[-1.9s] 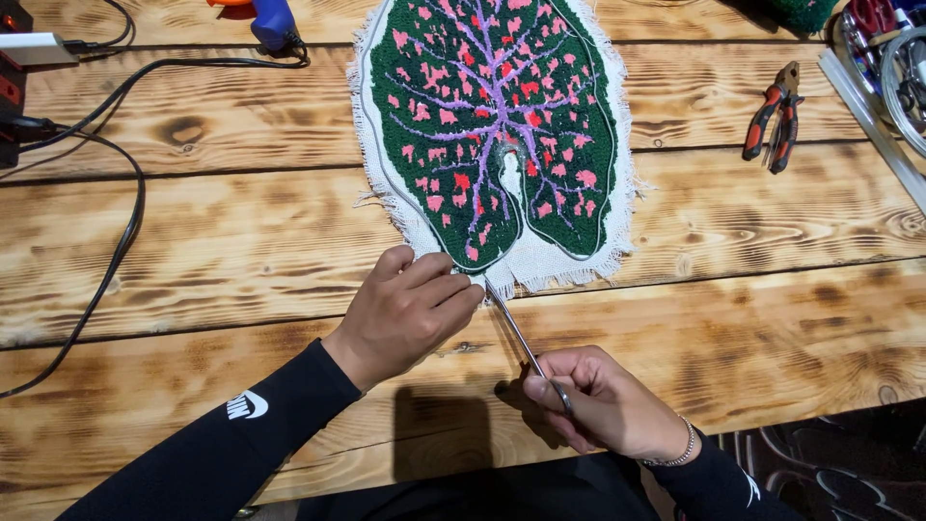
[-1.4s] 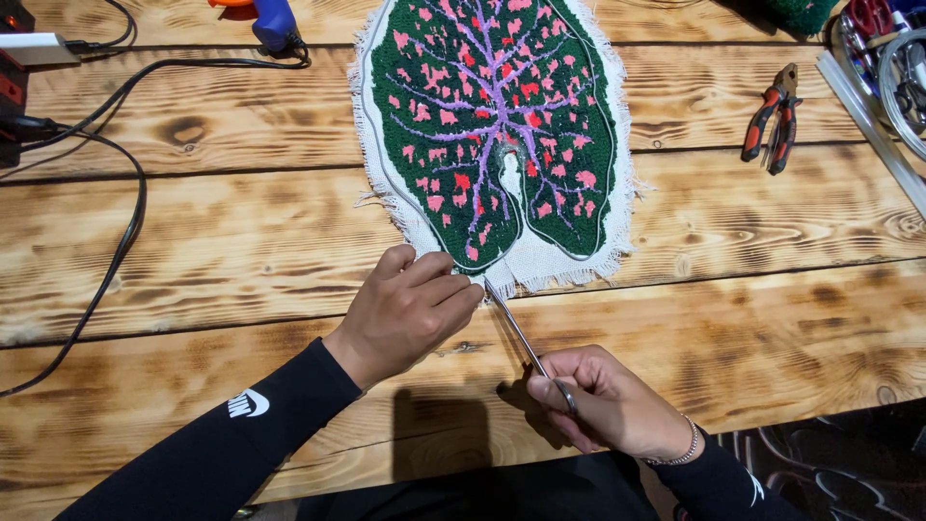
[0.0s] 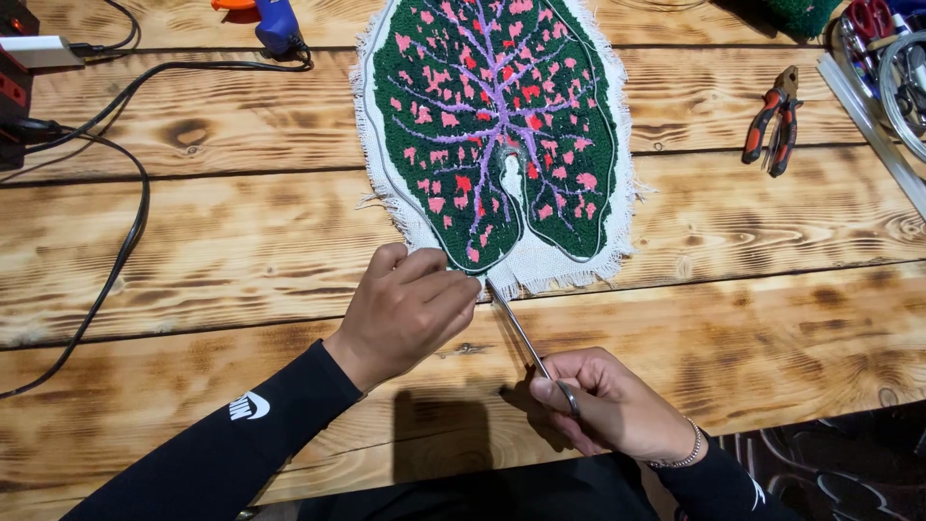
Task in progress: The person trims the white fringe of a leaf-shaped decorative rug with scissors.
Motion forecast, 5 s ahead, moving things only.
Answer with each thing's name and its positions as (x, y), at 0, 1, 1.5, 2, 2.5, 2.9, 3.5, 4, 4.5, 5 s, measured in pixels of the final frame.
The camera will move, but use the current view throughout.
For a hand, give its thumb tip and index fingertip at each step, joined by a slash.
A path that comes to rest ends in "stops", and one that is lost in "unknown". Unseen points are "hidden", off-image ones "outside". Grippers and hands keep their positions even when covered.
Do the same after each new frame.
green leaf-shaped rug with purple veins and white fringe: (496, 107) (496, 113) (500, 118) (522, 120) (536, 124) (529, 120) (531, 123) (527, 123) stops
long silver scissors: (531, 350) (670, 171) (623, 171) (678, 135) (686, 143) (688, 142) (685, 145) (680, 150) (680, 147) (666, 208)
left hand: (472, 302)/(470, 290) (397, 251)/(395, 237) (403, 245)/(408, 235) (477, 268)/(480, 263) (441, 158)/(413, 136) (398, 130)/(380, 97) (391, 110)/(380, 82) (394, 100)/(386, 76) (398, 95)/(393, 78) (516, 211)/(499, 188)
right hand: (536, 380)/(558, 416) (631, 211)/(657, 219) (603, 213)/(630, 213) (653, 184)/(681, 184) (663, 188)/(689, 184) (668, 189)/(686, 179) (669, 194)/(684, 186) (667, 196)/(680, 189) (666, 194)/(681, 187) (658, 243)/(661, 237)

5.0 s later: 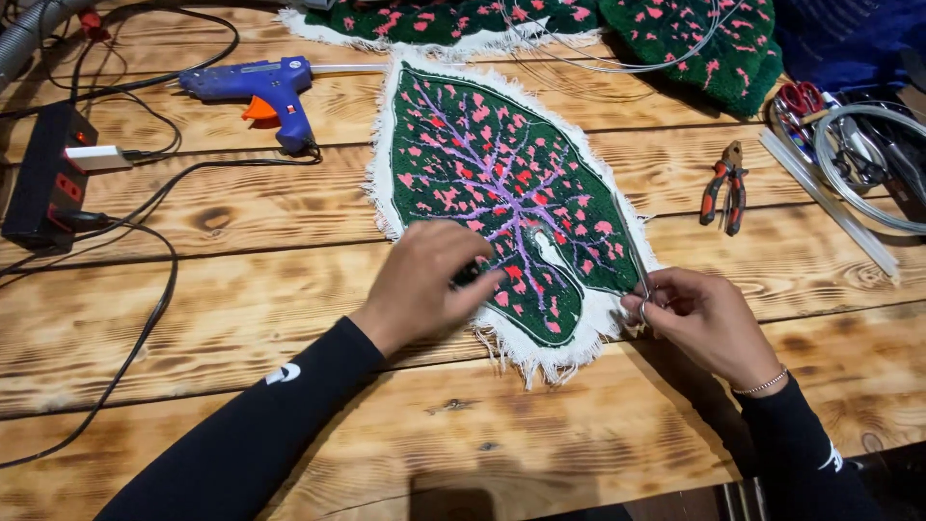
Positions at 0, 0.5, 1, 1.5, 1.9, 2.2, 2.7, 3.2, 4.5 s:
long silver scissors: (638, 271) (636, 369) (636, 416) (635, 405) (641, 414) (633, 407) (628, 407) (623, 409) (607, 410)
left hand: (501, 278)/(486, 258) (549, 368)/(544, 360) (530, 356)/(538, 340) (549, 355)/(538, 354) (551, 355)/(542, 350) (549, 358)/(545, 354) (550, 362)/(542, 354) (548, 362)/(549, 348) (548, 362)/(552, 347)
right hand: (633, 302)/(637, 296) (642, 412)/(658, 432) (652, 452)/(676, 477) (651, 439)/(672, 469) (667, 449)/(678, 471) (655, 439)/(668, 467) (645, 437)/(664, 469) (640, 446)/(658, 473) (612, 441)/(630, 473)

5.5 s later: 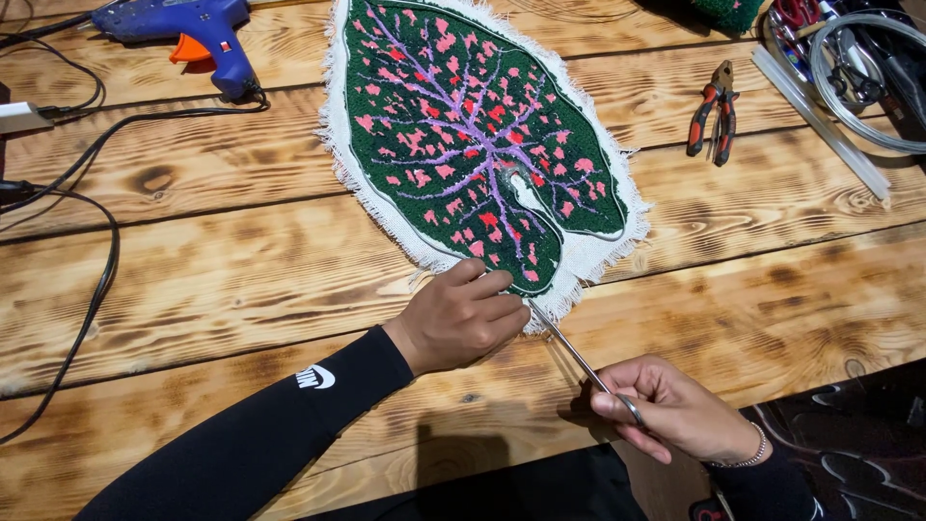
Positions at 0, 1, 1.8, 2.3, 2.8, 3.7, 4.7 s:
long silver scissors: (584, 366) (588, 367) (572, 372) (568, 372) (566, 372) (568, 374) (549, 372)
left hand: (515, 324)/(517, 313) (500, 318)/(505, 307) (509, 313)/(484, 307) (494, 314)/(494, 304) (493, 313)/(490, 302) (500, 317)/(499, 308) (499, 316)/(503, 303)
right hand: (595, 397)/(620, 425) (606, 399)/(619, 430) (583, 396)/(602, 433) (579, 396)/(601, 434) (576, 397)/(599, 435) (578, 401)/(597, 438) (548, 394)/(558, 435)

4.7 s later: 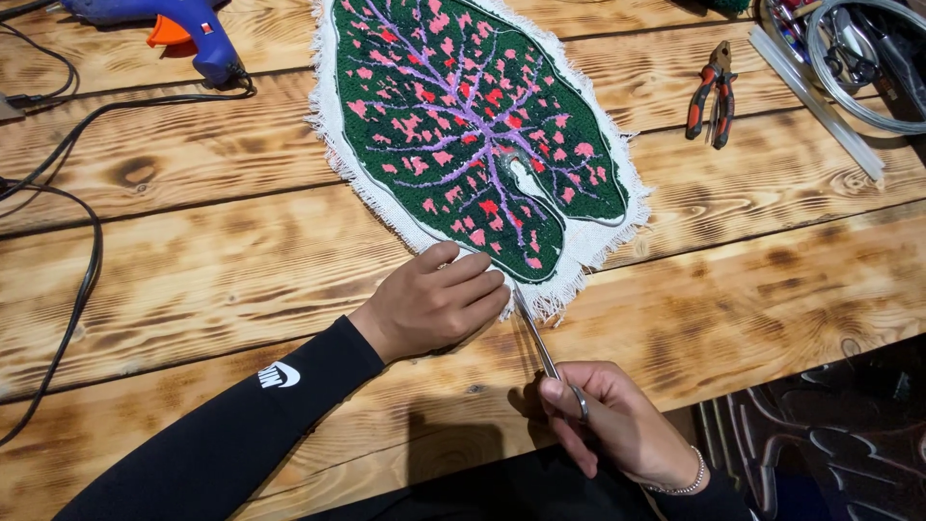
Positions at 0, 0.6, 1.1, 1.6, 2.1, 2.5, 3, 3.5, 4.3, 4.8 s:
long silver scissors: (547, 359) (522, 369) (516, 369) (518, 369) (522, 366) (520, 366) (523, 366) (524, 365) (543, 382) (627, 248)
left hand: (495, 304)/(499, 291) (492, 313)/(499, 302) (493, 312)/(497, 304) (495, 312)/(498, 304) (494, 311)/(499, 303) (493, 310)/(500, 304) (494, 311)/(499, 302) (493, 312)/(499, 303) (496, 302)/(487, 295) (453, 288)/(459, 276)
right hand: (546, 381)/(557, 423) (518, 388)/(517, 433) (504, 392)/(505, 434) (507, 390)/(513, 431) (513, 386)/(514, 433) (511, 387)/(515, 436) (514, 390)/(518, 432) (517, 387)/(521, 435) (543, 416)/(544, 447) (605, 285)/(603, 292)

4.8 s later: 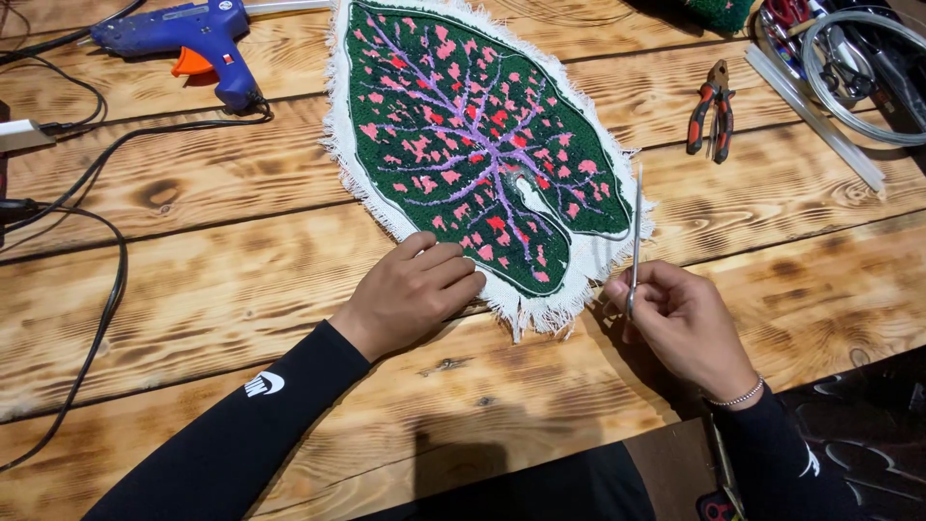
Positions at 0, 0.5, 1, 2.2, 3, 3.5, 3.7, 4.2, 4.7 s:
green leaf-shaped rug with purple veins and white fringe: (480, 140) (493, 157) (503, 156) stops
long silver scissors: (635, 253) (653, 301) (604, 375) (582, 369) stops
left hand: (467, 292)/(473, 280) (540, 307)/(534, 303) (549, 312)/(554, 303) stops
right hand: (614, 289)/(613, 296) (642, 338)/(638, 367) (621, 405)/(615, 447) (577, 390)/(582, 436) (575, 389)/(581, 433) (575, 391)/(580, 432) (574, 394)/(578, 430) (578, 391)/(586, 434) (584, 391)/(593, 439)

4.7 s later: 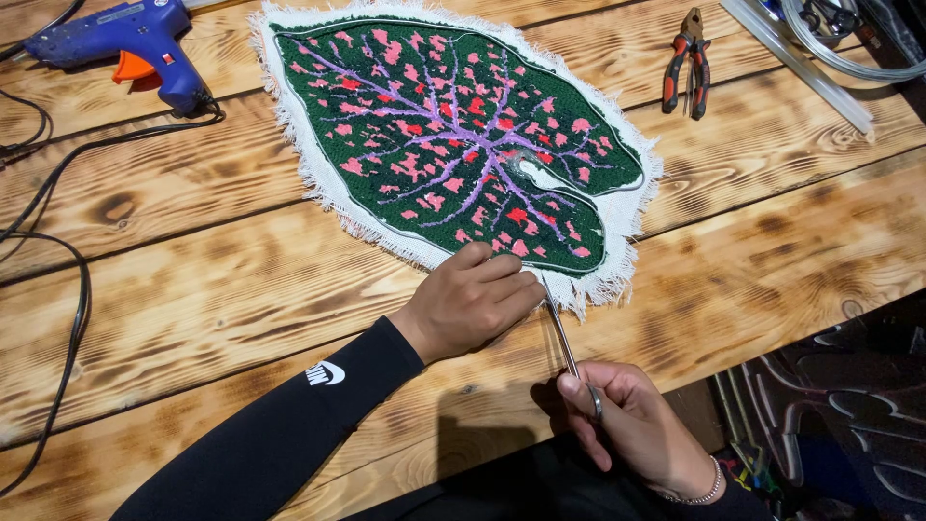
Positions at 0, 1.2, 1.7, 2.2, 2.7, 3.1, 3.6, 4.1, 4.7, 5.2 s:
left hand: (525, 299)/(533, 288) (523, 290)/(526, 281) (523, 292)/(532, 276) (524, 291)/(533, 275) (522, 291)/(535, 273) (520, 291)/(533, 275) (521, 290)/(533, 275) (521, 292)/(533, 276) (520, 290)/(531, 275) (505, 288)/(501, 273)
right hand: (566, 376)/(579, 423) (586, 379)/(595, 425) (575, 375)/(585, 421) (561, 372)/(575, 417) (564, 369)/(577, 416) (560, 375)/(574, 415) (560, 369)/(575, 411) (562, 369)/(571, 406) (566, 371)/(579, 413) (587, 386)/(593, 423)

